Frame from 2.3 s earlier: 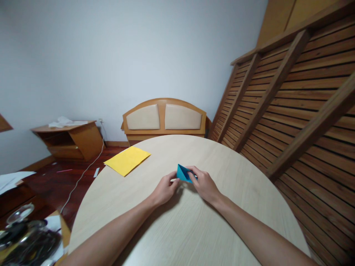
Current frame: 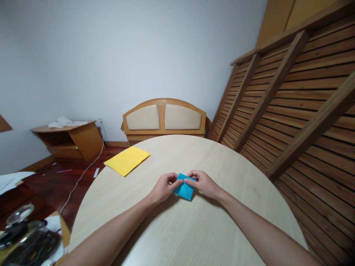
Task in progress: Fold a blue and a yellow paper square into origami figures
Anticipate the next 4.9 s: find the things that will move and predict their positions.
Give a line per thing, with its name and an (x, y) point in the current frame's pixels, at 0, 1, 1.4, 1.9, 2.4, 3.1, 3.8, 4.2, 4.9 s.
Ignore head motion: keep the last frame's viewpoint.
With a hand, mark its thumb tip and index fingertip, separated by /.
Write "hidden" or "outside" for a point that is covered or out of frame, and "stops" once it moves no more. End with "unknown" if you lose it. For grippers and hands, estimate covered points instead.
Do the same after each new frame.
blue folded origami paper: (185, 187) (187, 194) (186, 189) (188, 186) (189, 184) (186, 184) stops
left hand: (184, 180)/(182, 183) (187, 185)/(184, 189) (187, 186)/(182, 187) (180, 183)/(181, 176) (185, 194)/(190, 191) (182, 192)/(187, 191) stops
right hand: (183, 181)/(186, 182) (182, 180)/(185, 181) (185, 174)/(185, 176) (189, 174)/(189, 176) (191, 175)/(189, 173) (186, 188)/(181, 176) (186, 200)/(181, 177) (186, 188)/(180, 178) (187, 186)/(182, 182)

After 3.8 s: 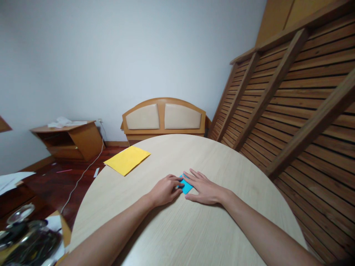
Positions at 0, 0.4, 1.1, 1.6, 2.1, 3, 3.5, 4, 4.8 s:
left hand: (183, 191)/(186, 188) (183, 191)/(187, 188) (183, 191)/(186, 189) (182, 192)/(184, 187) (181, 195)/(180, 188) (183, 191)/(182, 187) (180, 193)/(181, 187) (179, 189)/(181, 188) (176, 181)/(179, 180)
right hand: (186, 198)/(181, 176) (186, 186)/(180, 177) (187, 184)/(182, 180) (188, 189)/(183, 175) (188, 200)/(183, 183) (187, 193)/(184, 188) (189, 189)/(186, 189) (190, 188)/(184, 187) (187, 179)/(183, 179)

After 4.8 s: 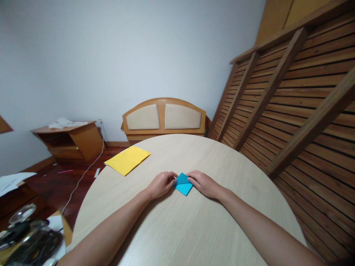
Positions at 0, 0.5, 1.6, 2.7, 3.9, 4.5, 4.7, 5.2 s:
blue folded origami paper: (184, 184) (185, 184) (185, 185) (185, 186) (183, 176) stops
left hand: (176, 180)/(179, 179) (176, 180)/(180, 178) (179, 185)/(185, 180) (178, 182)/(183, 179) (176, 177)/(178, 177) (174, 177)/(182, 174) (173, 179)/(183, 176) (178, 177)/(181, 172)
right hand: (187, 178)/(183, 178) (188, 177)/(182, 176) (188, 185)/(180, 177) (186, 196)/(180, 178) (188, 177)/(186, 181) (190, 174)/(183, 173) (191, 177)/(183, 176) (188, 175)/(184, 169)

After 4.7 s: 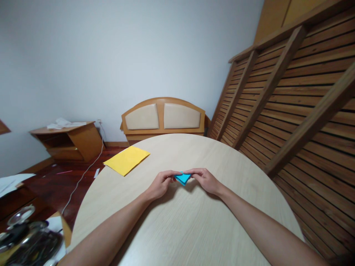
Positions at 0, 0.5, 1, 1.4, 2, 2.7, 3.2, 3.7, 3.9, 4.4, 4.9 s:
blue folded origami paper: (183, 178) (184, 177) (183, 179) (184, 182) (184, 177) (183, 169) (183, 173) (183, 177) (183, 176) (182, 174) (182, 173)
left hand: (172, 178)/(182, 175) (178, 177)/(181, 171) (180, 180)/(180, 181) (182, 182)/(182, 183) (181, 176)/(181, 180) (180, 174)/(180, 175) (183, 177)/(182, 178) (184, 176)/(182, 180) (184, 176)/(181, 179) (183, 175)/(182, 174) (183, 176)/(181, 174)
right hand: (191, 176)/(183, 175) (187, 174)/(183, 168) (185, 178)/(184, 179) (183, 180)/(183, 181) (185, 173)/(182, 168) (185, 173)/(183, 167) (185, 172)/(180, 167) (185, 172)/(179, 169) (185, 173)/(183, 168) (183, 177)/(181, 175) (182, 180)/(181, 171)

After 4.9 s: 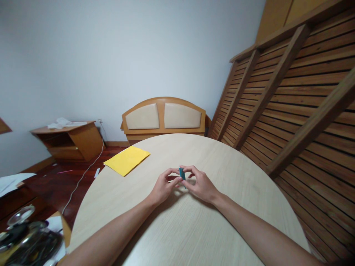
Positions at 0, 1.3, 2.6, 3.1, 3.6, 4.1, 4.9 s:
left hand: (184, 178)/(182, 175) (182, 175)/(183, 167) (180, 174)/(183, 168) (182, 179)/(180, 170) (182, 179)/(179, 169) (182, 175)/(180, 169) (181, 175)/(181, 179)
right hand: (182, 182)/(181, 172) (185, 178)/(181, 168) (190, 176)/(179, 173) (189, 178)/(179, 177) (180, 182)/(182, 167) stops

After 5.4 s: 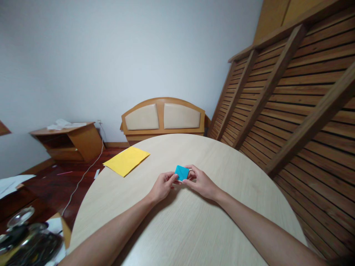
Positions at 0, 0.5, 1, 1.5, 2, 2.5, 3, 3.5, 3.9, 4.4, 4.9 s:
blue folded origami paper: (182, 173) (183, 176) (183, 176) (184, 177) (184, 176) (184, 182) (185, 185) (186, 187) (186, 187) (184, 183) (182, 178)
left hand: (181, 174)/(184, 179) (183, 180)/(182, 184) (183, 179)/(181, 185) (184, 181)/(182, 184) (181, 179)/(182, 181) (182, 179)/(183, 185) (183, 182)/(183, 187) (184, 182)/(184, 189) (184, 182)/(184, 186) (183, 179)/(182, 184) (183, 179)/(182, 178)
right hand: (182, 181)/(181, 170) (182, 181)/(181, 173) (183, 182)/(181, 173) (183, 186)/(181, 174) (183, 182)/(182, 177) (182, 181)/(182, 180) (182, 180)/(183, 182) (182, 178)/(183, 181) (182, 178)/(183, 182) (182, 178)/(182, 179) (183, 182)/(182, 179)

